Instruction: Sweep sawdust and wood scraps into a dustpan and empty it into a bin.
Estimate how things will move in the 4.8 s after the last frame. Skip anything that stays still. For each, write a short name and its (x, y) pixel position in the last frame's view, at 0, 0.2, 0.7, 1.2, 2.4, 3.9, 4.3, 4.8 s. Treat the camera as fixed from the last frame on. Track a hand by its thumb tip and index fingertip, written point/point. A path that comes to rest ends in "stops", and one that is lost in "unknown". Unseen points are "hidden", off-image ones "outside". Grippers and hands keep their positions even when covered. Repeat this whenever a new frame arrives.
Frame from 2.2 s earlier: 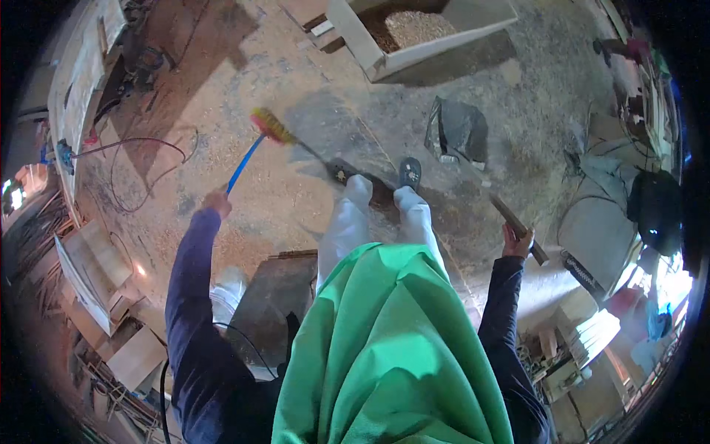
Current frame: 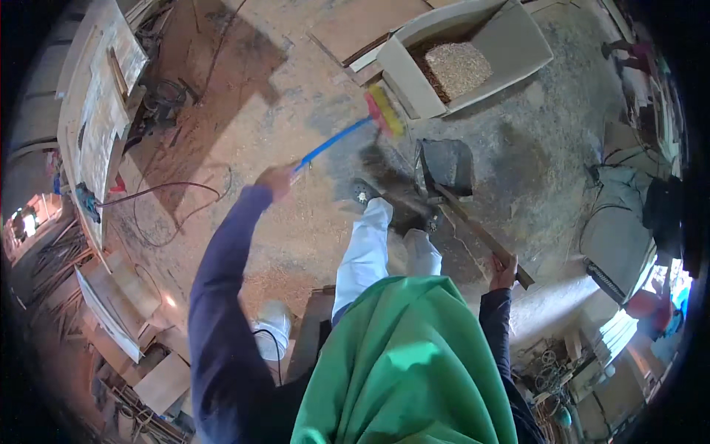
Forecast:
blue-handled broom with yellow bristles: (342, 135) (303, 144) (263, 98) (285, 111) (293, 113) (328, 112) (287, 138) (304, 98)
metal dustpan with long wooden handle: (459, 208) (450, 205) (456, 206) (447, 187) (439, 168) (447, 176) (446, 176) (436, 169)
left hand: (285, 184)/(293, 169) (267, 187)/(275, 172) (254, 144)/(251, 132) (268, 161)/(267, 145) (279, 174)/(278, 157) (271, 138)/(282, 131) (244, 182)/(252, 168) (252, 105)/(262, 101)
right hand: (518, 259)/(509, 254) (514, 260)/(506, 258) (508, 248)/(501, 246) (498, 224)/(494, 223) (498, 192)/(500, 190) (499, 202)/(504, 200) stops

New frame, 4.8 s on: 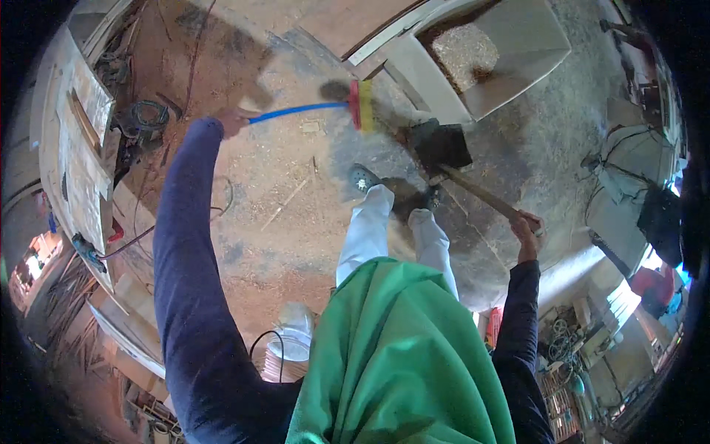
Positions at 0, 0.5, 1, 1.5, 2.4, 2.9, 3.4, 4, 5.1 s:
blue-handled broom with yellow bristles: (308, 108) (261, 98) (294, 139) (275, 89) (246, 96) (237, 244) (275, 118) (233, 289) (270, 270)
metal dustpan with long wooden handle: (460, 180) (456, 177) (461, 180) (450, 170) (455, 178) (463, 184) (463, 185) (453, 188) (468, 195)
left hand: (249, 123)/(260, 117) (212, 141)/(219, 133) (230, 179)/(241, 165) (213, 111)/(222, 105) (234, 133)/(238, 136) (231, 290)/(232, 281) (261, 172)/(263, 160) (231, 325)/(233, 333) (267, 306)/(261, 294)
right hand: (524, 221)/(528, 218) (522, 212)/(525, 208) (526, 212)/(530, 209) (529, 215)/(531, 211) (531, 214)/(532, 211) (528, 212)/(531, 209) (529, 212)/(532, 209) (514, 205)/(515, 200) (528, 212)/(531, 207)

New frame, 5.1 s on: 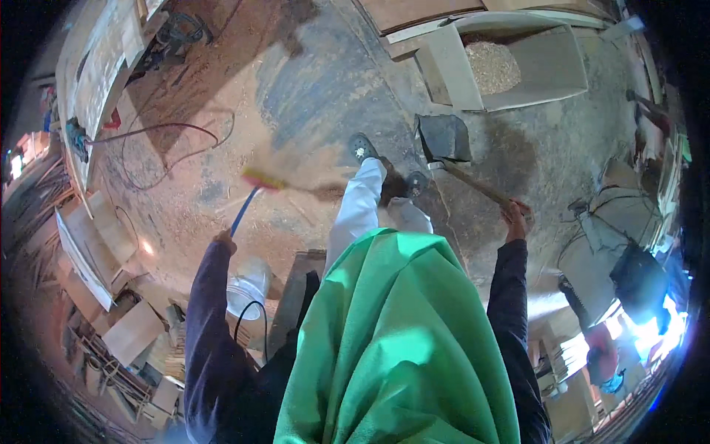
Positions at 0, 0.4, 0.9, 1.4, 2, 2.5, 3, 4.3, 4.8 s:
blue-handled broom with yellow bristles: (244, 208) (253, 219) (302, 185) (246, 245) (346, 269) (409, 269) (313, 250) (326, 214) (260, 243)
metal dustpan with long wooden handle: (460, 175) (463, 176) (459, 181) (456, 175) (386, 150) (305, 101) (277, 105) (284, 87) (288, 96)
left hand: (231, 244)/(229, 231) (246, 278)/(245, 265) (268, 232)/(273, 213) (252, 288)/(244, 281) (381, 299)/(375, 292) (427, 260)/(429, 260) (304, 236)/(308, 236) (315, 193)/(322, 191) (278, 233)/(275, 231)
right hand: (514, 204)/(517, 202) (516, 192)/(519, 189) (517, 199)/(517, 194) (496, 185)/(495, 184) (430, 120)/(433, 115) (306, 41)/(305, 34) (270, 54)/(270, 47) (264, 41)/(262, 33) (260, 46)/(257, 42)

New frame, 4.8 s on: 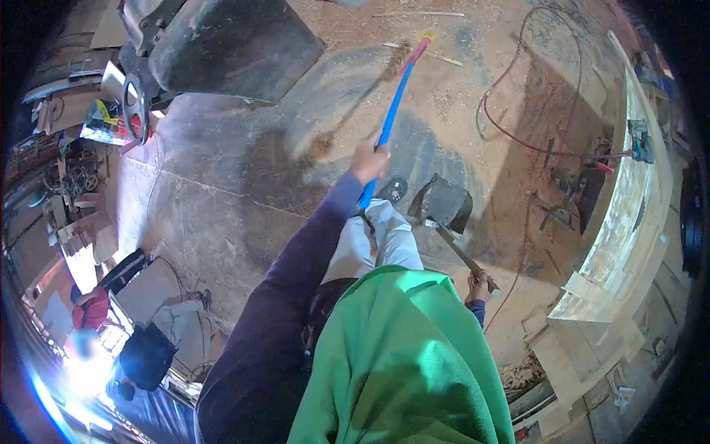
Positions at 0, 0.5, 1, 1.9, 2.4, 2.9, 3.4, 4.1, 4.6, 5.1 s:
blue-handled broom with yellow bristles: (393, 113) (268, 206) (366, 147) (298, 164) (399, 128) (307, 205) (354, 187) (399, 109) (356, 39) (342, 14)
metal dustpan with long wooden handle: (447, 235) (448, 239) (454, 231) (456, 234) (451, 233) (452, 234) (455, 235) (473, 213) (487, 148) (478, 111)
left hand: (385, 149)/(387, 137) (268, 235)/(271, 231) (397, 171)/(394, 175) (303, 188)/(306, 184) (408, 151)/(407, 149) (298, 249)/(298, 232) (367, 191)/(363, 191) (375, 146)/(373, 127) (330, 68)/(327, 60) (312, 31)/(313, 25)
right hand: (483, 272)/(487, 274) (487, 263)/(489, 265) (492, 267)/(495, 268) (489, 267)/(492, 268) (488, 267)/(491, 269) (489, 266)/(492, 267) (485, 269)/(487, 271) (493, 247)/(496, 247) (508, 165)/(510, 165) (504, 136)/(506, 135)

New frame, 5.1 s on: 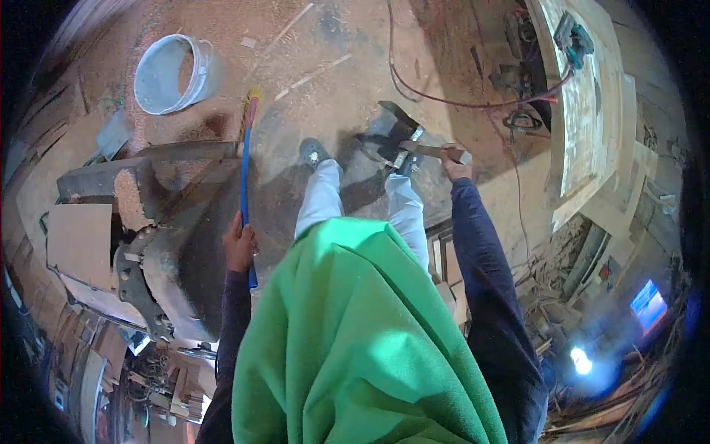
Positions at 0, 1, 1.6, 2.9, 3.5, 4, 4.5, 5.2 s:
blue-handled broom with yellow bristles: (245, 180) (226, 60) (290, 117) (314, 164) (325, 182) (333, 186) (356, 167) (443, 269)
metal dustpan with long wooden handle: (409, 145) (316, 81) (344, 89) (366, 122) (417, 178) (425, 193) (418, 225) (421, 358)
long thin wood strip: (283, 33) (283, 33) (333, 52) (354, 87) (386, 114) (396, 130) (410, 162) (450, 311)
pale flat wood strip: (313, 75) (313, 75) hidden hidden hidden hidden hidden (432, 298)
left hand: (250, 227)/(240, 211) (242, 82)/(235, 72) (294, 165)/(285, 140) (310, 222)/(305, 197) (285, 258)/(291, 227) (273, 244)/(286, 217) (252, 189)/(289, 170) (372, 222)/(420, 239)
right hand: (444, 154)/(445, 152) (349, 93)/(350, 90) (360, 92)/(362, 90) (387, 126)/(387, 126) (419, 204)/(422, 203) (421, 216)/(424, 217) (406, 250)/(407, 252) (390, 405)/(392, 401)

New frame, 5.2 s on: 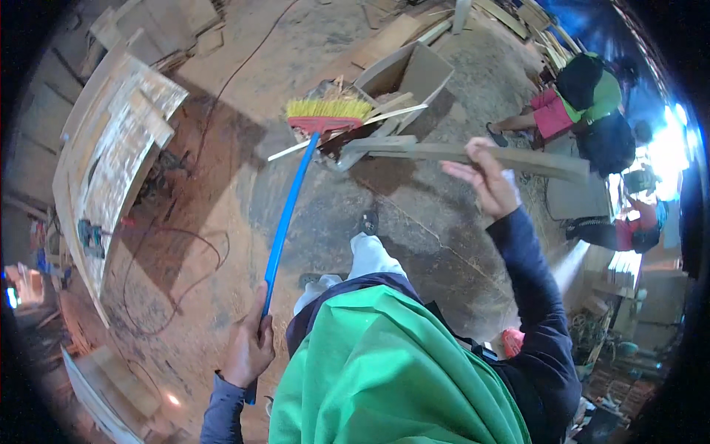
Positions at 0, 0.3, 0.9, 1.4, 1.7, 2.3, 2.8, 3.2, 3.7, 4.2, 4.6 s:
blue-handled broom with yellow bristles: (283, 228) (362, 150) (389, 80) (384, 61) (384, 71) (395, 83) (404, 88) (413, 88) (427, 98) (470, 119) (491, 123)
metal dustpan with long wooden handle: (399, 149) (480, 100) (464, 61) (440, 42) (416, 42) (410, 36) (410, 44) (410, 54) (437, 42) (476, 48) (493, 52)
long thin wood strip: (348, 130) (436, 82) (448, 57) (430, 45) (409, 47) hidden hidden hidden hidden hidden hidden
pale flat wood strip: (377, 111) (465, 73) (456, 50) hidden hidden hidden hidden hidden hidden hidden hidden
left hand: (268, 323)/(263, 287) (330, 220)/(334, 183) (368, 105)/(371, 94) (371, 79)/(371, 74) (384, 83)/(380, 80) (403, 93)/(394, 91) (414, 104)/(405, 103) (425, 103)/(415, 103) (440, 117)/(427, 117) (487, 148)/(471, 145) (507, 150)/(494, 145)
right hand: (480, 150)/(476, 146) (538, 104)/(534, 102) (500, 31)/(499, 37) outside outside outside outside (382, 0)/outside outside outside outside

